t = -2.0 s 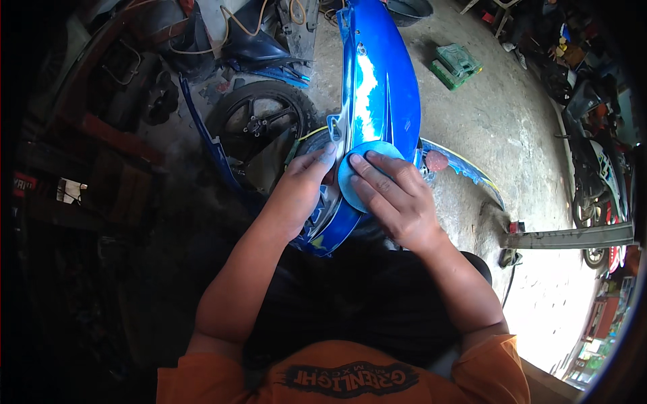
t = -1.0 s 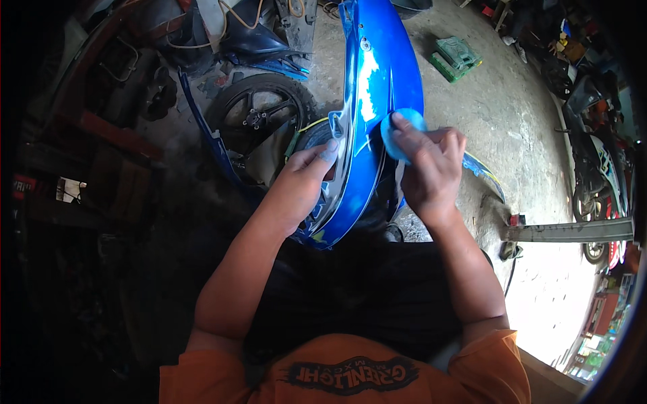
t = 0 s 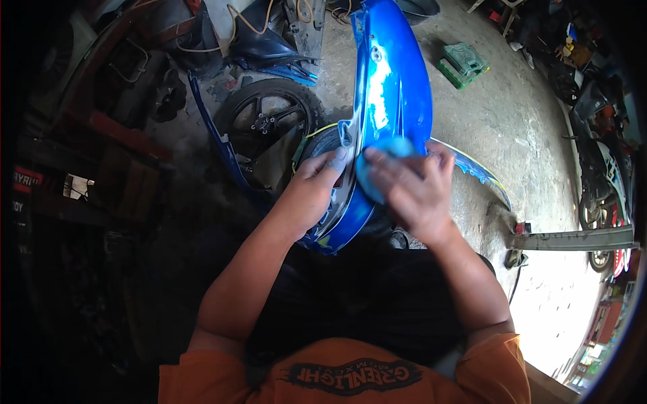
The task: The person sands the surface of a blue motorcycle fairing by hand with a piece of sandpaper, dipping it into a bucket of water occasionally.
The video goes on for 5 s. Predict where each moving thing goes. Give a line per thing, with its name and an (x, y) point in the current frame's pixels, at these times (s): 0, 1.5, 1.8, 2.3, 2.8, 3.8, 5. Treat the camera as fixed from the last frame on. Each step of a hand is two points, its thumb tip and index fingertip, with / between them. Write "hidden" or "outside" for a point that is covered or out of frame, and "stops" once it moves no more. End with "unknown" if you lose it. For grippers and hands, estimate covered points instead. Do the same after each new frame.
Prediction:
blue motorcycle fairing: (385, 127) (379, 128) (378, 130) (379, 123) (379, 122) (379, 129) (369, 125)
blue-backed sandpaper disc: (384, 169) (412, 142) (403, 147) (407, 148) (398, 154) (380, 181) (408, 137)
left hand: (343, 144)/(360, 157) (340, 151)/(353, 155) (340, 151)/(355, 157) (334, 153)/(350, 157) (335, 150)/(355, 164) (336, 156)/(356, 167) (329, 151)/(338, 169)
right hand: (389, 180)/(381, 171) (406, 161)/(401, 139) (403, 168)/(394, 151) (400, 173)/(393, 152) (399, 177)/(390, 162) (383, 192)/(376, 180) (405, 167)/(396, 149)

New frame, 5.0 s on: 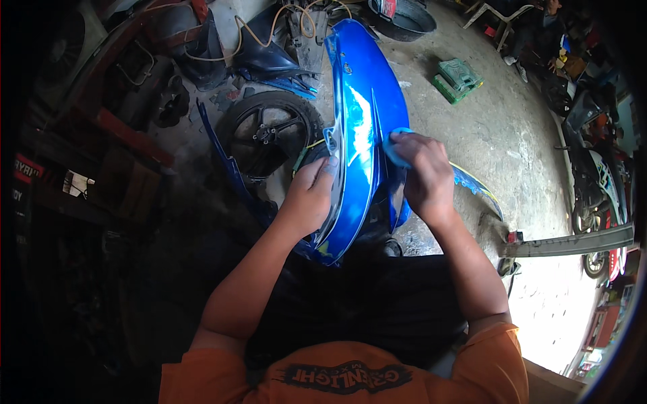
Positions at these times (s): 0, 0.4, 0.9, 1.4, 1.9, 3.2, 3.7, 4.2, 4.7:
blue motorcycle fairing: (366, 136) (357, 137) (386, 145) (377, 141) (382, 142) (382, 145) stops
blue-backed sandpaper disc: (400, 147) (392, 155) (387, 179) (382, 175) (381, 172) (373, 186) (357, 202) (377, 181) (386, 166)
left hand: (330, 159)/(337, 176) (330, 177)/(330, 170) (340, 192)/(326, 190) (335, 185)/(325, 185) (334, 172)/(337, 168) (338, 168)/(343, 160) stops
right hand: (398, 174)/(390, 157) (397, 178)/(390, 157) (385, 191)/(383, 177) (385, 190)/(378, 176) (380, 190)/(374, 176) (373, 203)/(365, 190) (366, 213)/(355, 202) (380, 196)/(371, 188) (379, 191)/(370, 179)

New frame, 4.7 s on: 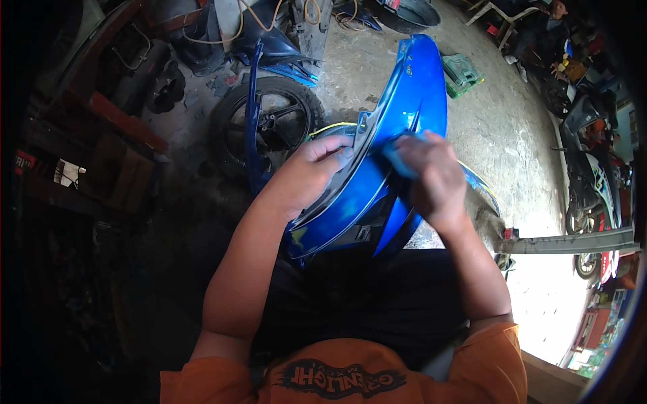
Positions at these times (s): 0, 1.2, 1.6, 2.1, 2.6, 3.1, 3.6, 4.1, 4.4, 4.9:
blue-backed sandpaper disc: (403, 155) (418, 139) (388, 172) (404, 152) (378, 191) (406, 151) (389, 166) (380, 183) (380, 180) (407, 148)
right hand: (395, 180)/(387, 167) (407, 165)/(402, 150) (395, 181)/(391, 167) (397, 183)/(390, 168) (386, 201)/(379, 194) (400, 175)/(396, 158) (395, 189)/(382, 174) (394, 193)/(384, 176) (396, 187)/(386, 171) (402, 171)/(397, 154)

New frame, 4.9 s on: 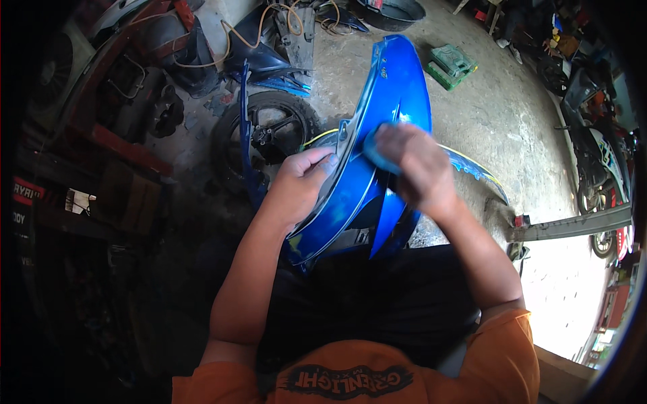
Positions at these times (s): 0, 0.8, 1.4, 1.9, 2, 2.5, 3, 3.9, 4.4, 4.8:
blue motorcycle fairing: (374, 137) (373, 136) (371, 140) (372, 137) (374, 136) (371, 137) (372, 135) (328, 114) (322, 115) (343, 97)
blue-backed sandpaper disc: (385, 148) (397, 134) (402, 129) (370, 172) (396, 132) (373, 160) (368, 179) (394, 160) (415, 126) (398, 119)
left hand: (334, 159)/(338, 155) (334, 160)/(338, 156) (333, 159)/(338, 154) (332, 159)/(337, 153) (335, 157)/(338, 151) (334, 161)/(340, 156) (330, 167)/(335, 159) (295, 134)/(297, 126) (285, 124)/(288, 116) (312, 117)/(313, 110)
right hand: (384, 172)/(374, 156) (397, 159)/(383, 146) (392, 165)/(385, 148) (381, 184)/(365, 169) (395, 165)/(378, 146) (385, 180)/(373, 170) (377, 188)/(364, 175) (402, 168)/(386, 148) (406, 125)/(400, 109) (390, 122)/(388, 108)

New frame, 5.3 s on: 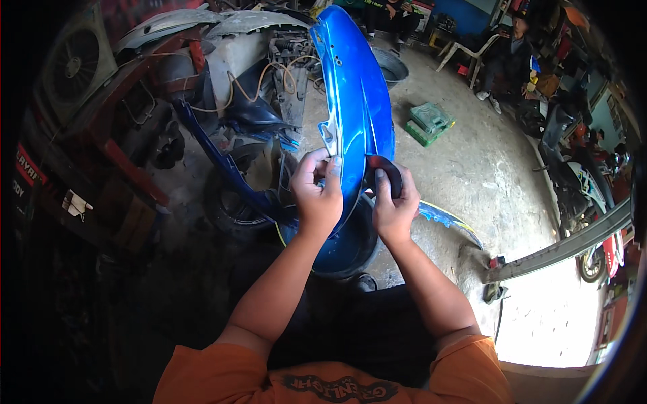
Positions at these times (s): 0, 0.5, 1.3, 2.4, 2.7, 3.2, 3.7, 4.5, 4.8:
blue motorcycle fairing: (358, 136) (387, 155) (384, 162) (373, 165) (369, 164) (360, 169) stops
blue-backed sandpaper disc: (383, 174) (386, 175) (387, 176) (363, 192) (369, 185) (353, 201) (369, 187) (364, 190) (361, 191)
left hand: (337, 158)/(333, 152) (357, 175)/(356, 170) (356, 176)/(358, 176) (349, 177)/(354, 178) (345, 179)/(351, 178) (331, 180)/(336, 186) stops
right hand: (381, 172)/(381, 163) (385, 184)/(384, 166) (387, 187)/(382, 174) (371, 200)/(363, 188) (373, 198)/(366, 183) (357, 210)/(352, 198) (366, 202)/(361, 188) (363, 205)/(357, 190) (363, 205)/(356, 190)

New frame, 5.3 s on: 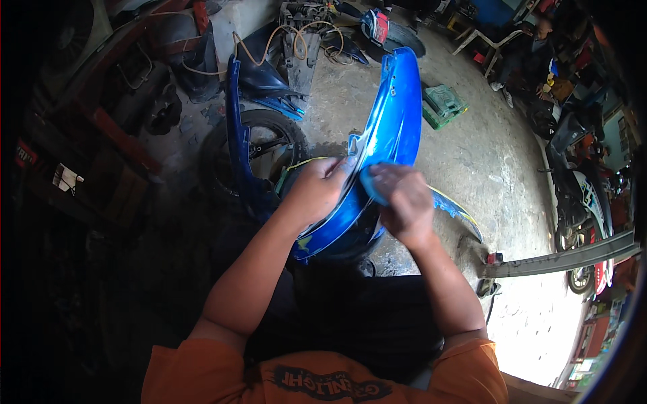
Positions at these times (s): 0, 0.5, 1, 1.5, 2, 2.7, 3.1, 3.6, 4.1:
blue-backed sandpaper disc: (379, 183) (382, 177) (365, 184) (394, 165) (386, 172) (394, 165) (385, 171) (405, 153) (375, 177)
left hand: (349, 162)/(351, 173) (346, 162)/(349, 173) (347, 157)/(351, 172) (347, 158)/(349, 174) (351, 157)/(355, 175) (339, 147)/(336, 181) (349, 156)/(348, 183) stops
right hand: (388, 194)/(382, 178) (386, 189)/(378, 176) (376, 196)/(368, 180) (393, 181)/(388, 167) (387, 190)/(382, 175) (392, 185)/(387, 169) (387, 186)/(385, 170) (397, 176)/(396, 163) (382, 187)/(381, 175)

